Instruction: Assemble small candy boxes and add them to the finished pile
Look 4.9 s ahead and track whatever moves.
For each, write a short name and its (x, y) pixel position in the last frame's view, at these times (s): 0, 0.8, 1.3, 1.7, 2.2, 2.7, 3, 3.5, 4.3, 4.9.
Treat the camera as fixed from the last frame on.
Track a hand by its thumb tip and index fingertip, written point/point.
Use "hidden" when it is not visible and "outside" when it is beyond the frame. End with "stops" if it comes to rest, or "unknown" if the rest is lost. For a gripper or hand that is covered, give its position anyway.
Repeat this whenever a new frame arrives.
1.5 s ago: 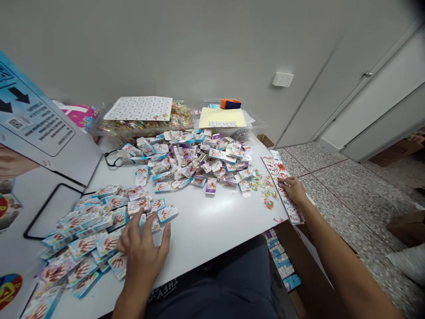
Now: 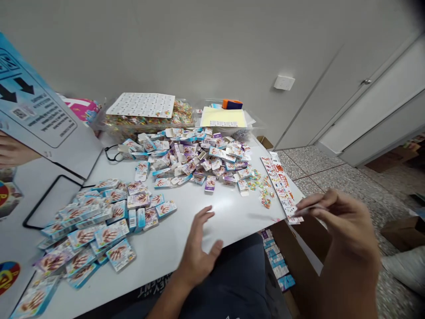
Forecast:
purple candy box: (230, 178) (230, 178) (230, 178) (230, 178) (230, 178) (230, 178) (231, 180) (233, 201) (210, 229) (207, 228)
nail sticker strip: (307, 211) (212, 232) (212, 236) (216, 229) (226, 228) (264, 208) (281, 188) (280, 190) (223, 213) (214, 221)
left hand: (220, 239)/(215, 214) (207, 213)/(211, 221) (214, 220)/(213, 227) (220, 221)/(217, 219) (229, 225)/(223, 234) (236, 199)/(234, 189) (244, 188)/(235, 181) (237, 205)/(226, 208) (213, 233)/(212, 219) (213, 231)/(214, 215)
right hand: (306, 204)/(315, 209) (214, 239)/(216, 224) (208, 241)/(208, 242) (224, 227)/(219, 225) (232, 228)/(228, 225) (266, 212)/(257, 208) (280, 197)/(274, 188) (272, 190)/(273, 193) (225, 208)/(223, 203) (214, 223)/(207, 215)

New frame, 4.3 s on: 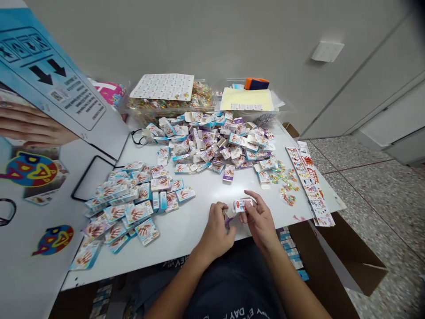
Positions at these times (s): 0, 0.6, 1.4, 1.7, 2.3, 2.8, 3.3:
purple candy box: (226, 220) (225, 219) (216, 233) (214, 231) (219, 230) (220, 231) (223, 219)
nail sticker strip: (242, 206) (231, 212) hidden hidden hidden hidden hidden
left hand: (230, 224)/(229, 210) (230, 222)/(231, 206) (217, 218)/(219, 215) (212, 207)/(219, 213) (220, 213)/(221, 215) (219, 212)/(219, 219) (227, 217)/(225, 206)
right hand: (245, 202)/(242, 195) (232, 215)/(225, 206) (220, 230)/(215, 225) (220, 226)/(215, 224) (220, 223)/(222, 226) (223, 221)/(222, 226) (233, 214)/(230, 210)

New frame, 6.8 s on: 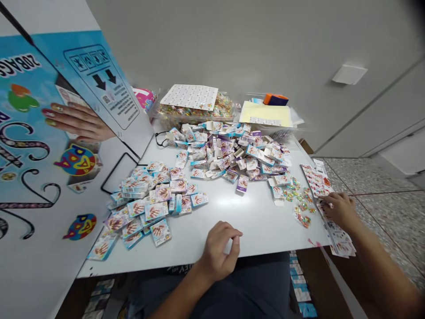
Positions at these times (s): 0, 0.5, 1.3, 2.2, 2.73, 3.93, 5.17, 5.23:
purple candy box: (242, 184) (242, 184) (242, 184) (242, 184) (245, 194) (251, 211) (244, 206) (246, 207)
nail sticker strip: (330, 213) (295, 225) (238, 245) (295, 224) (308, 219) (269, 212) (264, 210) (270, 207)
clear candy packet: (302, 218) (302, 218) (302, 218) (302, 218) (303, 221) (265, 213) (263, 211) (271, 205)
left hand: (235, 240)/(242, 238) (255, 255)/(257, 223) (238, 214)/(238, 229) (245, 217)/(243, 217) (248, 198)/(247, 196) (267, 219)/(252, 195) (261, 206)/(253, 204) (260, 210)/(253, 205)

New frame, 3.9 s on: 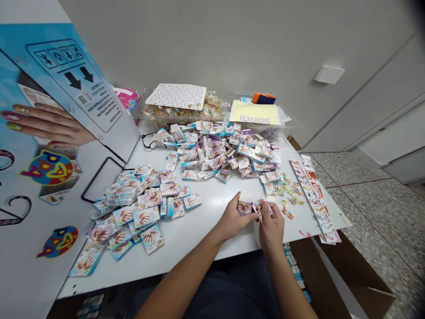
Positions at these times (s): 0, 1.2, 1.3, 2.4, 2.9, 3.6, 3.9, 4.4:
purple candy box: (245, 208) (237, 204) (239, 205) (253, 220) (251, 214) (240, 213) (236, 214) (237, 213)
clear candy packet: (258, 209) (256, 207) (263, 201) (257, 212) hidden hidden hidden hidden
left hand: (260, 215)/(245, 193) (254, 203)/(246, 201) (254, 206)/(247, 203) (265, 232)/(264, 212) (263, 219)/(262, 217) (242, 204)/(243, 207) (236, 190)/(242, 204) (241, 194)/(241, 204)
right hand: (263, 203)/(259, 206) (261, 203)/(259, 202) (268, 201)/(267, 200) (260, 203)/(268, 201) (259, 208)/(260, 208) (243, 212)/(240, 207) (242, 209)/(238, 204) (241, 205)/(240, 206)

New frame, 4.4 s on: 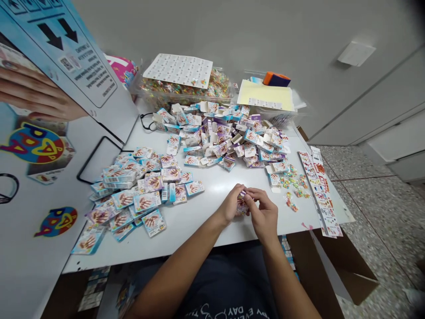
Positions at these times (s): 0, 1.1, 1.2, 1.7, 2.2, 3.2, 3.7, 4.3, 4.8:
purple candy box: (242, 204) (246, 199) (246, 195) (254, 199) (255, 204) (262, 204) (260, 198) (211, 196) (189, 183)
left hand: (247, 184)/(246, 194) (256, 196)/(250, 188) (256, 194)/(249, 187) (263, 207)/(264, 192) (266, 222)/(268, 196) (265, 211)/(274, 191) (258, 205)/(268, 187) (218, 197)/(218, 185) (198, 182)/(196, 172)
right hand: (247, 196)/(245, 196) (258, 197)/(255, 193) (259, 193)/(258, 193) (262, 193)/(264, 201) (264, 204)/(268, 214) (267, 201)/(272, 213) (260, 204)/(259, 206) (319, 207)/(314, 200) (316, 188)/(310, 177)

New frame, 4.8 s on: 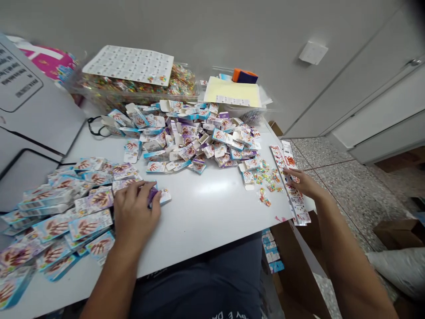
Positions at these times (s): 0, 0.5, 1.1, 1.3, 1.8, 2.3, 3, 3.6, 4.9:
nail sticker strip: (290, 183) (290, 184) (290, 187) (289, 188) (287, 184) (308, 219) (211, 265) (178, 263) (267, 198)
left hand: (160, 192)/(158, 181) (156, 195)/(152, 182) (157, 201)/(154, 190) (159, 200)/(157, 190) (162, 201)/(160, 191) (196, 225)/(195, 205) (217, 232)/(221, 238) (202, 231)/(206, 235) (242, 187)/(254, 182)
right hand: (288, 181)/(282, 171) (288, 178)/(286, 172) (288, 178)/(287, 172) (298, 179)/(296, 173) (288, 177)/(291, 175) (324, 217)/(314, 207) (223, 259)/(224, 243) (202, 249)/(201, 257) (259, 206)/(260, 197)

